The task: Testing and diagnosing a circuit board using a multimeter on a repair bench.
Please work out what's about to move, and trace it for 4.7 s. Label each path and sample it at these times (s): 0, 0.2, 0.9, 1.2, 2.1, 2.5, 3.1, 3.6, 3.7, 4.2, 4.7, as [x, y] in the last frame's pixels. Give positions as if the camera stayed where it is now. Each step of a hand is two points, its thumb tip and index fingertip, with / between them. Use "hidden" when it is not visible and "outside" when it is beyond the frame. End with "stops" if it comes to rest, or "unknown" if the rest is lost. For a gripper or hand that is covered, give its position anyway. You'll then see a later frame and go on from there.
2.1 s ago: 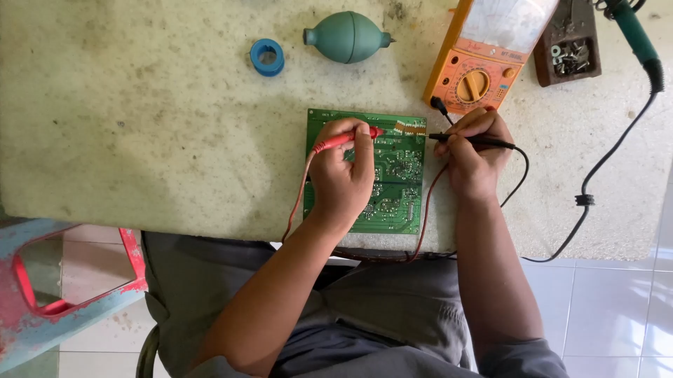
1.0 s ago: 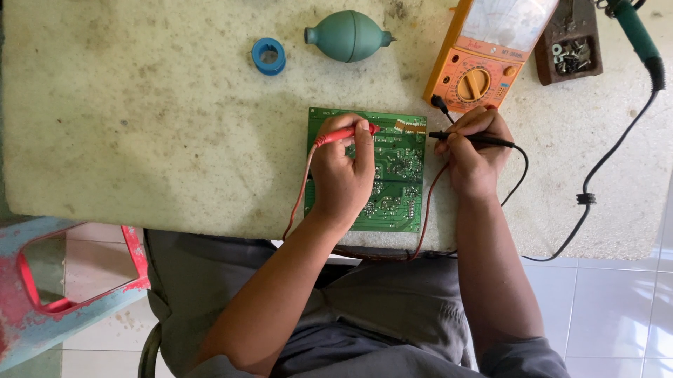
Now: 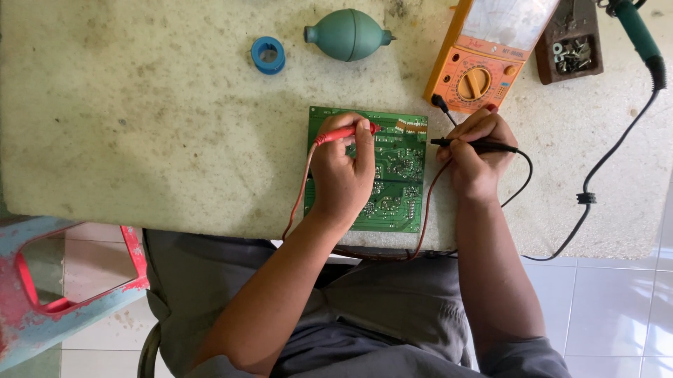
red multimeter probe: [347, 132] [348, 132] [346, 141] [343, 139] [343, 134] [339, 129] [250, 132] [249, 120] [243, 120] [241, 142] [241, 142]
black multimeter probe: [474, 145] [474, 145] [474, 144] [474, 143] [474, 143] [474, 144] [495, 147] [514, 170] [515, 172] [520, 177] [506, 173]
left hand: [362, 123]/[363, 122] [363, 123]/[364, 122] [362, 127]/[364, 128] [359, 127]/[363, 130] [357, 122]/[361, 124] [355, 119]/[358, 123] [262, 123]/[266, 124] [264, 118]/[267, 119] [262, 118]/[262, 119] [297, 181]/[261, 163] outside/[365, 327]
right hand: [453, 141]/[468, 145] [453, 140]/[468, 145] [453, 140]/[468, 143] [453, 140]/[469, 143] [453, 140]/[467, 144] [453, 141]/[468, 145] [476, 144]/[491, 147] [504, 166]/[506, 165] [507, 166]/[507, 164] [503, 174]/[510, 169] [483, 171]/[501, 167]

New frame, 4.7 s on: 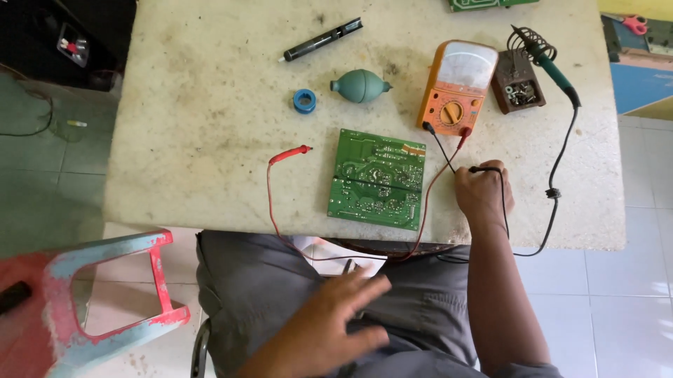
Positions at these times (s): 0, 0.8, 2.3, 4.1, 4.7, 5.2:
green and brown circuit board: [377, 178] [377, 178] [398, 201] [387, 207] stops
left hand: [386, 337]/[390, 281] outside/[421, 361] unknown
right hand: [467, 171]/[481, 170] [379, 235]/[394, 188] [435, 225]/[424, 225] outside outside/[416, 369] [443, 302]/[445, 314]

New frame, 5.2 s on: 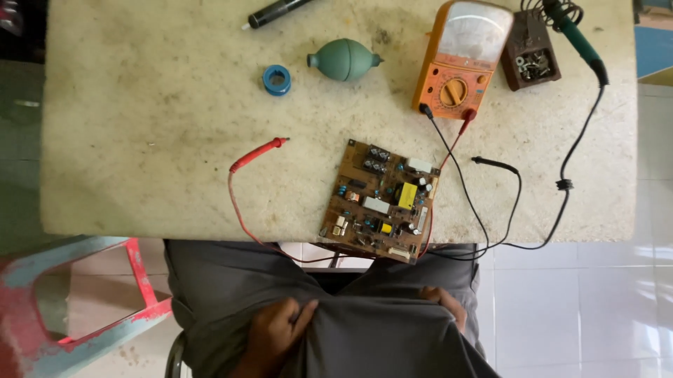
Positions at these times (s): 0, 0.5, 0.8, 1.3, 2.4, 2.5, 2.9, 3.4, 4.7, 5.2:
red multimeter probe: [259, 152] [259, 152] [259, 152] [261, 147] [340, 170] [346, 169] [350, 170] stops
black multimeter probe: [495, 164] [495, 164] [503, 159] [486, 225] [470, 229] [468, 226] [464, 228] [462, 230] stops
left hand: [315, 310]/[292, 331] [379, 351]/[409, 337] [391, 353]/[416, 331] [289, 207]/[274, 188] [356, 171]/[358, 167] [362, 174]/[363, 168] [368, 175]/[369, 170] stops
right hand: [444, 303]/[446, 316] [474, 217]/[490, 184] [488, 162]/[498, 152] [489, 226]/[485, 218] [462, 223]/[465, 224] [458, 222]/[462, 225] [453, 223]/[456, 226] [449, 222]/[456, 228] stops

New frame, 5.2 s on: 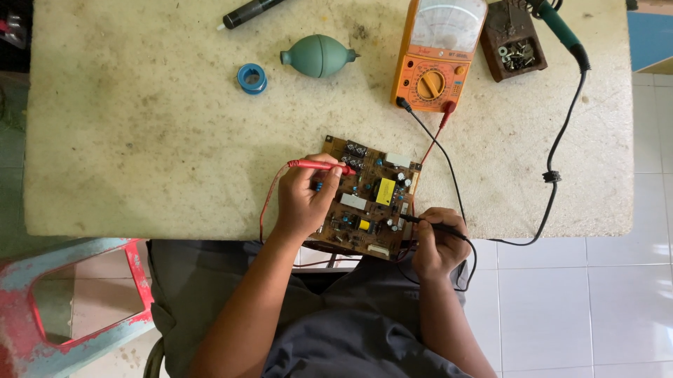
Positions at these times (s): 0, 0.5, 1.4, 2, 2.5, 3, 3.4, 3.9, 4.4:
red multimeter probe: [322, 166] [322, 166] [320, 167] [319, 166] [317, 166] [323, 166] [324, 167] [333, 175] [339, 182]
left hand: [339, 168]/[339, 165] [339, 169]/[339, 166] [336, 170]/[337, 170] [337, 171]/[337, 170] [334, 169]/[335, 168] [342, 168]/[342, 164] [344, 169]/[344, 166] [345, 174]/[348, 165] [353, 180]/[357, 171]

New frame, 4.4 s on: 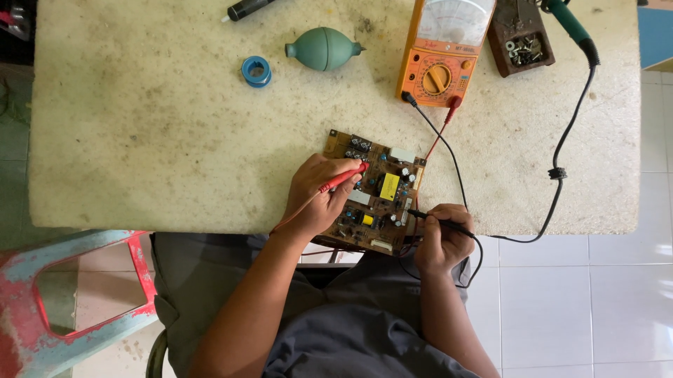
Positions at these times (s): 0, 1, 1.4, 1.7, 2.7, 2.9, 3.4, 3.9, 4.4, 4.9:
red multimeter probe: [344, 176] [341, 174] [344, 177] [343, 175] [344, 176] [342, 179] [348, 180] [347, 178] [346, 180] [316, 165]
left hand: [358, 174]/[362, 166] [354, 172]/[358, 163] [358, 175]/[362, 166] [357, 174]/[363, 164] [358, 175]/[362, 166] [359, 178]/[360, 171] [364, 178]/[365, 169] [363, 178]/[364, 168] [363, 178]/[364, 169] [337, 167]/[341, 165]

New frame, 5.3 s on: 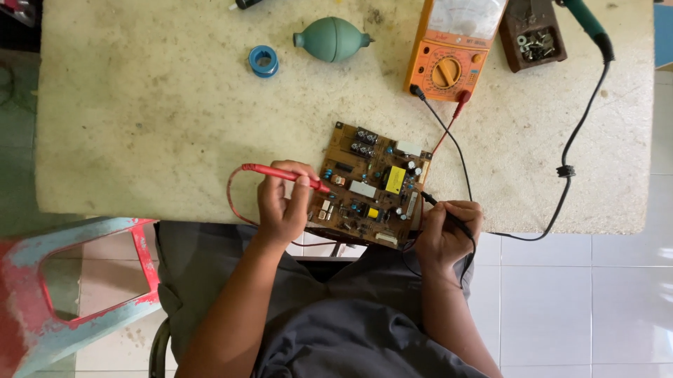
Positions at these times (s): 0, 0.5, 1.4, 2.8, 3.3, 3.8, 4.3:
red multimeter probe: [286, 175] [301, 184] [309, 186] [306, 187] [304, 185] [299, 189] [313, 198]
black multimeter probe: [446, 213] [447, 213] [442, 212] [423, 232] stops
left hand: [306, 175]/[308, 176] [317, 189]/[319, 194] [330, 194]/[327, 196] [326, 193]/[324, 195] [328, 194]/[324, 195] [323, 196]/[318, 205] [332, 202]/[324, 209]
right hand: [443, 201]/[446, 213] [442, 202]/[445, 212] [438, 200]/[442, 208] [395, 226]/[402, 228] stops

